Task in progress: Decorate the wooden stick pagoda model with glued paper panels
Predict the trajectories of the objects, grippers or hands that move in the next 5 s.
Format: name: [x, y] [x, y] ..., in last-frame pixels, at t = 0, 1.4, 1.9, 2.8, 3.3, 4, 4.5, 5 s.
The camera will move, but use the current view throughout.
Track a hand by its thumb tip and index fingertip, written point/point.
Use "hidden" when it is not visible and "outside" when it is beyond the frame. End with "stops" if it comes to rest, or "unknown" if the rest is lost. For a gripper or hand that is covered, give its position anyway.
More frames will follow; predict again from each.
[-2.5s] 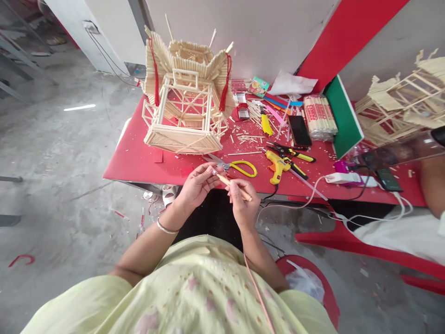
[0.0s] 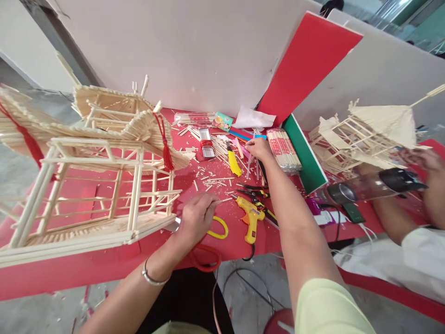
small red paper rectangle: [114, 266] [114, 266] [122, 262] [98, 294] outside [175, 261] [218, 223] [219, 226]
left hand: [216, 200]/[217, 205] [124, 305]/[131, 291] [117, 281]/[126, 267] [87, 311]/[108, 293] outside [167, 267]/[166, 255] [214, 219]/[208, 221] [215, 219]/[208, 225]

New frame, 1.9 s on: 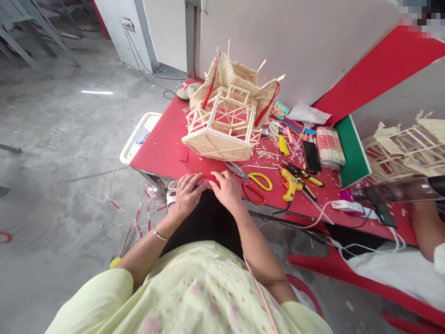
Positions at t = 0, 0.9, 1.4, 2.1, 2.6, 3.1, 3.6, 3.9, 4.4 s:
small red paper rectangle: [209, 178] [206, 183] [231, 174] [259, 174] [285, 165] [285, 167] [261, 183] [213, 182] [206, 176]
long pink paper strip: hidden hidden hidden hidden hidden [314, 123] [328, 132] [229, 190] [221, 180]
left hand: [202, 189]/[208, 183] [198, 190]/[206, 188] [220, 185]/[223, 172] [256, 174]/[248, 174] [283, 162]/[272, 167] [284, 163]/[272, 170] [257, 177]/[251, 181] [212, 182]/[206, 174] [205, 177]/[203, 169]
right hand: [211, 182]/[212, 175] [211, 184]/[212, 183] [242, 175]/[237, 173] [291, 161]/[287, 159] [294, 140]/[293, 138] [307, 125]/[308, 126] [319, 146]/[323, 148] [234, 192]/[233, 191] [221, 186]/[223, 177]

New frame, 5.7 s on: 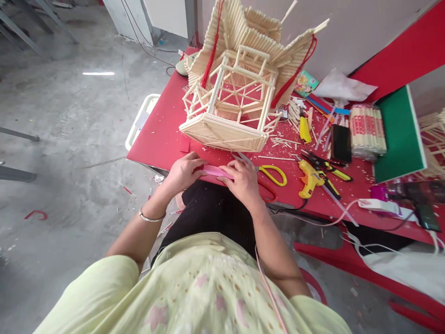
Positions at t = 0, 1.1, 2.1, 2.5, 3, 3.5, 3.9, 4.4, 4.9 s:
scissors with red and yellow handles: [260, 173] [260, 173] [260, 173] [260, 173] [260, 173] [258, 172] [267, 178] [268, 230] [263, 233]
long pink paper strip: [217, 172] [215, 172] [215, 171] [215, 170] [219, 174] [233, 188] [234, 184] [257, 183] [259, 187]
left hand: [205, 170]/[208, 164] [205, 169]/[208, 164] [206, 169]/[206, 164] [205, 170]/[206, 160] [213, 170]/[209, 174] [223, 180]/[215, 178] [221, 190]/[223, 186] [261, 204]/[249, 202] [263, 203]/[253, 203]
right hand: [219, 177]/[219, 168] [217, 174]/[217, 166] [217, 172]/[220, 169] [218, 171]/[218, 166] [220, 174]/[219, 172] [266, 186]/[265, 168] [267, 188]/[276, 171] [263, 235]/[261, 218] [259, 238]/[253, 220]

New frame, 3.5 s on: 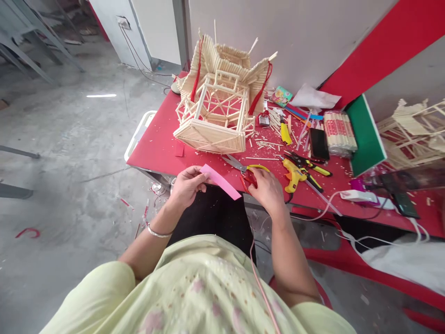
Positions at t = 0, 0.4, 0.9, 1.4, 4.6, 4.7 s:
scissors with red and yellow handles: [246, 171] [255, 176] [259, 223] [254, 226] [247, 218] [247, 217]
long pink paper strip: [221, 182] [220, 175] [241, 176] [244, 180] [242, 173] [247, 175]
left hand: [212, 174]/[205, 174] [209, 180]/[212, 179] [246, 194]/[238, 195] [250, 195]/[242, 197] [246, 190]/[235, 189] [245, 191]/[236, 189]
right hand: [254, 183]/[252, 167] [255, 184]/[262, 169] [253, 226]/[252, 213] [249, 229]/[244, 215] [245, 219]/[236, 211] [248, 218]/[236, 210]

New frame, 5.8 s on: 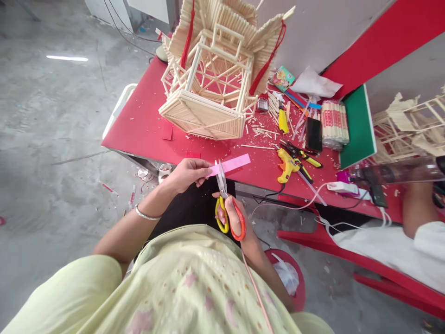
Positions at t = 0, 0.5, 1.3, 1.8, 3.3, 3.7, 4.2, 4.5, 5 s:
scissors with red and yellow handles: [225, 197] [243, 177] [252, 163] stops
long pink paper strip: [231, 164] [233, 155] stops
small pink paper rectangle: hidden [196, 156] [193, 155] [195, 156] [204, 153] [210, 159] [212, 165] stops
left hand: [215, 172]/[214, 172] [196, 155]/[195, 156] [190, 157]/[191, 152] [191, 155]/[191, 154] [203, 153]/[197, 154] [210, 159]/[204, 161] [210, 161]/[206, 168] [209, 163]/[206, 168] [216, 165]/[210, 169]
right hand: [229, 195]/[214, 198] [234, 180]/[243, 174] [216, 162]/[211, 156] [199, 158]/[199, 153] [208, 151]/[212, 146] [216, 158]/[218, 155] [219, 163]/[221, 159] stops

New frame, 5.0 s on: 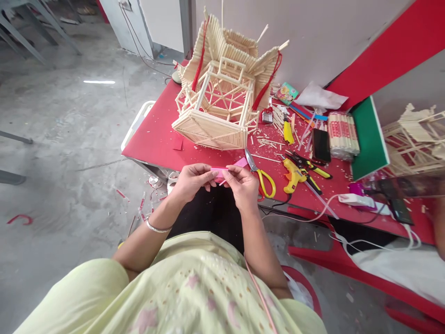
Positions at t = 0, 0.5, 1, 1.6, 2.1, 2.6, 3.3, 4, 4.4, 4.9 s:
scissors with red and yellow handles: [257, 173] [257, 173] [255, 172] [246, 192] [228, 197] [225, 198] [225, 198] [228, 199] [245, 181] [252, 182]
small red paper rectangle: hidden hidden hidden hidden hidden hidden hidden hidden [217, 181] [218, 171]
small pink paper rectangle: [218, 173] [217, 170] [212, 167] [208, 164] [214, 169] [216, 171] [217, 172] [216, 174] [221, 178] [229, 177]
left hand: [220, 173]/[215, 177] [217, 167]/[212, 173] [212, 164]/[207, 170] [207, 162]/[202, 167] [211, 167]/[204, 170] [214, 169]/[205, 172] [216, 170]/[207, 173] [215, 171]/[205, 173] [222, 176]/[211, 178] [215, 170]/[212, 171]
right hand: [225, 171]/[226, 168] [239, 171]/[237, 167] [259, 185]/[262, 169] [240, 199]/[249, 185] [223, 202]/[220, 187] [223, 202]/[216, 188] [222, 202]/[215, 191] [221, 202]/[220, 195] [228, 180]/[237, 173] [235, 178]/[245, 174]

